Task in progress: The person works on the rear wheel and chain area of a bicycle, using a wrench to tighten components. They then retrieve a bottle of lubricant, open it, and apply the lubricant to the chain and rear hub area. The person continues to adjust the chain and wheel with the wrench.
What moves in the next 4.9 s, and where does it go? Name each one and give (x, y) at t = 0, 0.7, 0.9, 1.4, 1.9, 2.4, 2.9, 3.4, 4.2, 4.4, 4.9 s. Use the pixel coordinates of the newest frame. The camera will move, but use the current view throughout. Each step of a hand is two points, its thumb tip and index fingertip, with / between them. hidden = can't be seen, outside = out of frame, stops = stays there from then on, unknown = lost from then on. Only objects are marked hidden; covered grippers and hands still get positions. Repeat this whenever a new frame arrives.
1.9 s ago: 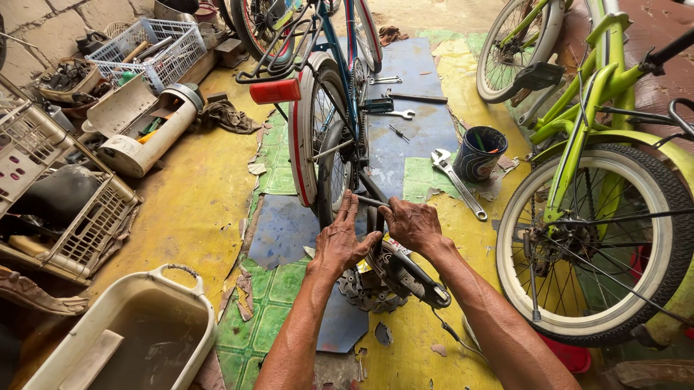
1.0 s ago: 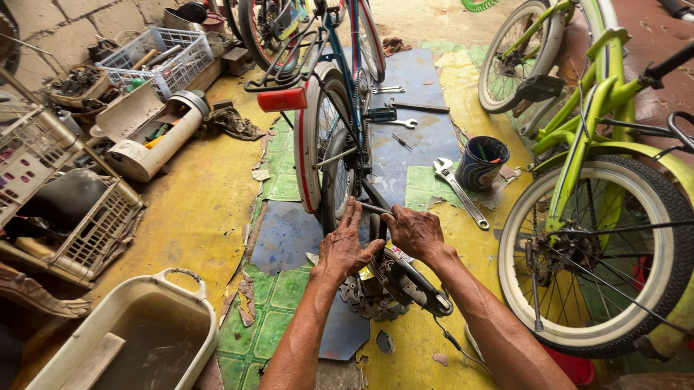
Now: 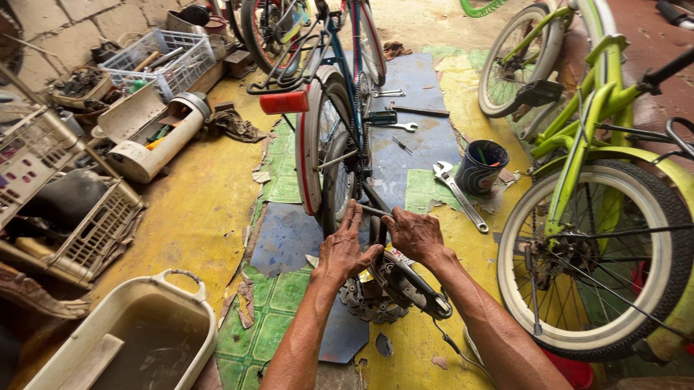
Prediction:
left hand: (379, 250)/(354, 202) (377, 253)/(354, 202) (378, 253)/(355, 202) (375, 255)/(355, 202) (374, 255)/(355, 202) (370, 256)/(355, 201) stops

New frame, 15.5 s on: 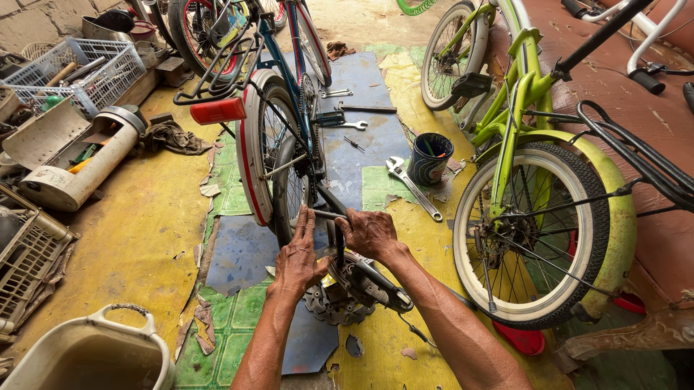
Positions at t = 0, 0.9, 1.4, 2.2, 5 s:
right hand: (337, 220)/(354, 226) (338, 219)/(354, 224) (338, 217)/(355, 223) (339, 217)/(354, 223) (366, 220)/(371, 222)

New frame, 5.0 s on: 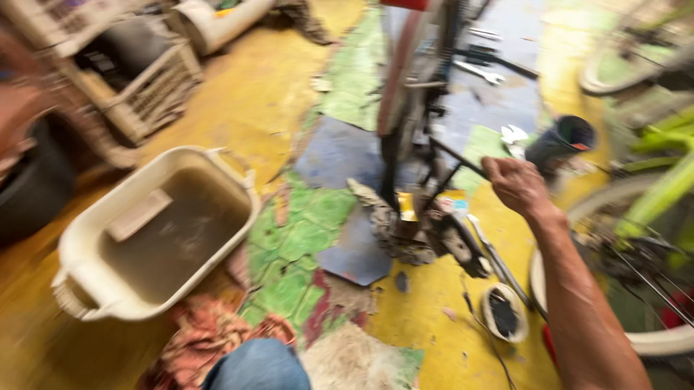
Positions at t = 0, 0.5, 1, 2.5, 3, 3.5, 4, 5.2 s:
right hand: (488, 162)/(488, 169) (485, 159)/(482, 163) (458, 161)/(469, 171) (452, 158)/(466, 150) (466, 125)/(473, 127) (457, 53)/(455, 41) unknown

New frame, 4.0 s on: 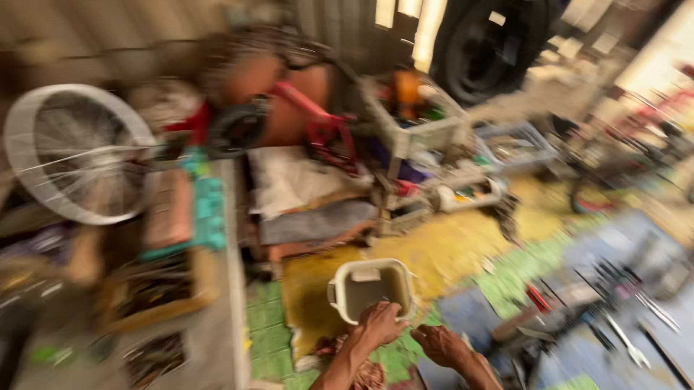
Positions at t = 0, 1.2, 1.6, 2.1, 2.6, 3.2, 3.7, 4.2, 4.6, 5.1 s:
left hand: (406, 320)/(394, 312) outside outside outside outside outside outside outside outside outside
right hand: (413, 328)/(419, 326) outside outside outside outside outside outside outside outside outside

